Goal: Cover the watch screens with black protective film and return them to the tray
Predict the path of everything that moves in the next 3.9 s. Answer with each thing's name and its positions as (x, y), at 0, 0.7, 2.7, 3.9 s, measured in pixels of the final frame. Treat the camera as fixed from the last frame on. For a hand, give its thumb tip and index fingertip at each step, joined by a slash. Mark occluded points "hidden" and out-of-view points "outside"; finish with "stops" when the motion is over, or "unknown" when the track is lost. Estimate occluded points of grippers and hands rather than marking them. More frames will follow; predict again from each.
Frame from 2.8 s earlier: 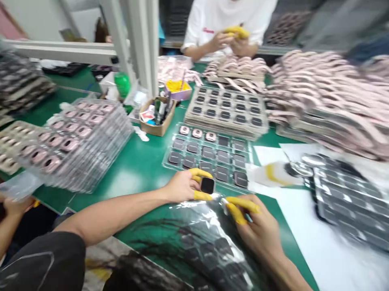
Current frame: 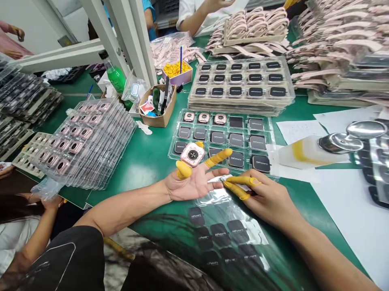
pink smartwatch body: (193, 154) (191, 154) (215, 177) (222, 182)
white wiping cloth: (224, 179) (226, 180) (245, 186) (245, 186)
left hand: (195, 173)/(226, 157) (188, 168)/(220, 149) (227, 199)/(224, 171) (222, 195)/(223, 173)

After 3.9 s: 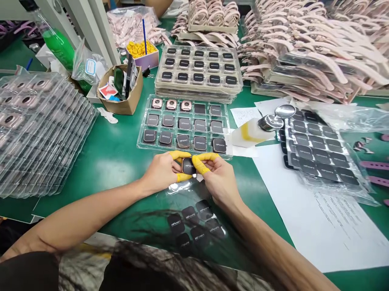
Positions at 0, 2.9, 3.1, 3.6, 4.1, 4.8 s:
pink smartwatch body: (188, 167) (201, 106) stops
pink smartwatch body: (186, 106) (181, 105) (181, 118) (178, 161) (179, 155) (186, 163)
white wiping cloth: (200, 175) (200, 175) (200, 175) (217, 152) (210, 156) (207, 161)
black protective film: (190, 166) (201, 106) stops
left hand: (189, 178)/(189, 158) (185, 106)/(185, 106) (194, 98)/(193, 99) (189, 180)/(188, 160) (190, 170)/(182, 146) (190, 177)/(188, 156)
right hand: (189, 160)/(194, 159) (169, 188)/(165, 170) (180, 175)/(173, 166) (187, 170)/(175, 162) (204, 170)/(206, 166) (204, 157)/(201, 156)

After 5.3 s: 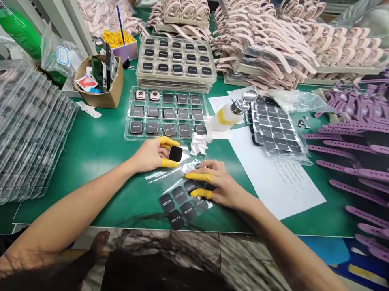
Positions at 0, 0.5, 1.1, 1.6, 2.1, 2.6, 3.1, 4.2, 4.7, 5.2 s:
pink smartwatch body: (175, 154) (174, 153) (173, 152) (174, 150) (189, 184) (195, 187) hidden (179, 155) (179, 155) (177, 152)
clear backing sheet with black films: (181, 192) (174, 178) (184, 189) (182, 190) (186, 189) (184, 187) hidden (190, 197) stops
black protective film: (190, 187) (190, 174) (188, 148) (192, 152) (187, 153) (187, 156) (199, 140) (179, 155) (179, 155) (177, 152)
left hand: (178, 168)/(178, 148) (178, 167)/(177, 147) (179, 165)/(176, 146) (179, 162)/(175, 144) (190, 191)/(189, 182) (194, 191)/(188, 189) unknown
right hand: (194, 188)/(188, 176) (189, 171)/(191, 171) (187, 145)/(190, 143) (189, 148)/(192, 147) (189, 150)/(189, 151) (193, 151)/(188, 154) (202, 135)/(204, 134) (179, 150)/(184, 148) (178, 150)/(183, 149) unknown

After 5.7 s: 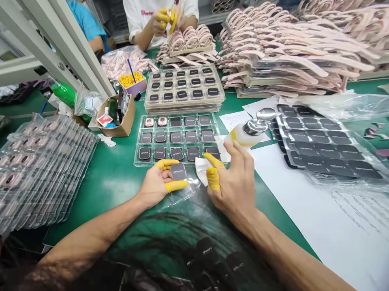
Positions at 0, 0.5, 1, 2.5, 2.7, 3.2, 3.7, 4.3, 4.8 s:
pink smartwatch body: (178, 171) (174, 121) stops
pink smartwatch body: (162, 121) (161, 121) (160, 120) (181, 176) (180, 179) (184, 180) stops
white wiping cloth: (203, 170) (203, 170) (203, 170) (207, 179) (189, 181) (206, 168) stops
clear backing sheet with black films: (201, 234) (201, 234) (201, 234) (201, 234) (201, 234) (201, 234) (192, 221) (194, 230) (194, 230)
black protective film: (178, 171) (174, 121) stops
black protective film: (207, 250) (207, 250) (207, 250) (207, 250) (207, 250) (207, 250) (198, 236) (186, 180) (186, 180)
left hand: (187, 186)/(176, 165) (173, 125)/(170, 110) (162, 121)/(160, 120) (188, 194)/(183, 168) (188, 195)/(186, 172) stops
right hand: (192, 179)/(187, 161) (170, 199)/(165, 189) (189, 183)/(183, 184) (203, 170)/(201, 172) (182, 177)/(182, 176) (202, 228)/(193, 214) (204, 227)/(199, 229) (184, 176)/(193, 173) (184, 181)/(191, 175)

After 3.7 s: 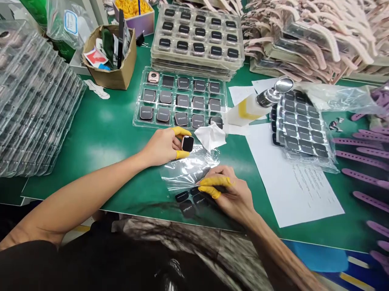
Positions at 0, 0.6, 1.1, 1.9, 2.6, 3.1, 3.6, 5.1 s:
pink smartwatch body: (187, 144) (188, 142) (189, 144) (188, 139) (174, 72) (169, 78) stops
pink smartwatch body: (153, 78) (153, 78) (153, 78) (153, 78) (150, 76) (148, 75) hidden (192, 133)
white wiping cloth: (210, 137) (210, 137) (210, 137) (210, 137) (210, 137) (210, 137) (204, 133) (216, 125)
clear backing sheet with black films: (190, 179) (203, 184) stops
black protective film: (196, 191) (193, 144) (190, 146) (187, 141) (174, 73) (169, 78) stops
left hand: (189, 157)/(190, 139) (192, 155)/(190, 138) (191, 155)/(191, 139) (194, 153)/(190, 135) (177, 103)/(172, 83) (145, 81)/(147, 78) unknown
right hand: (201, 184)/(198, 185) (195, 136)/(199, 136) (191, 142)/(195, 139) unknown

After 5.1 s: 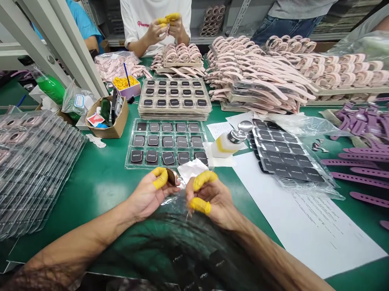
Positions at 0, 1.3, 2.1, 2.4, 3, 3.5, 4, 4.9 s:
pink smartwatch body: (172, 178) (174, 184) (176, 184) (178, 187) (176, 188) (174, 184) (174, 182) (174, 180)
white wiping cloth: (192, 170) (191, 179) (190, 173) (202, 179) stops
clear backing sheet with black films: (191, 238) (191, 238) (191, 238) (191, 238) (185, 238) stops
black protective film: (218, 262) (218, 262) (218, 262) (218, 262) (214, 260) (193, 196) (179, 185) (177, 183)
left hand: (175, 172)/(170, 176) (180, 197)/(177, 178) stops
right hand: (183, 199)/(188, 195) (183, 174)/(184, 176) (191, 177)/(192, 175) (218, 264)/(209, 241) (216, 239)/(212, 243) (200, 193)/(201, 185) (179, 184)/(184, 179) (181, 192)/(179, 177)

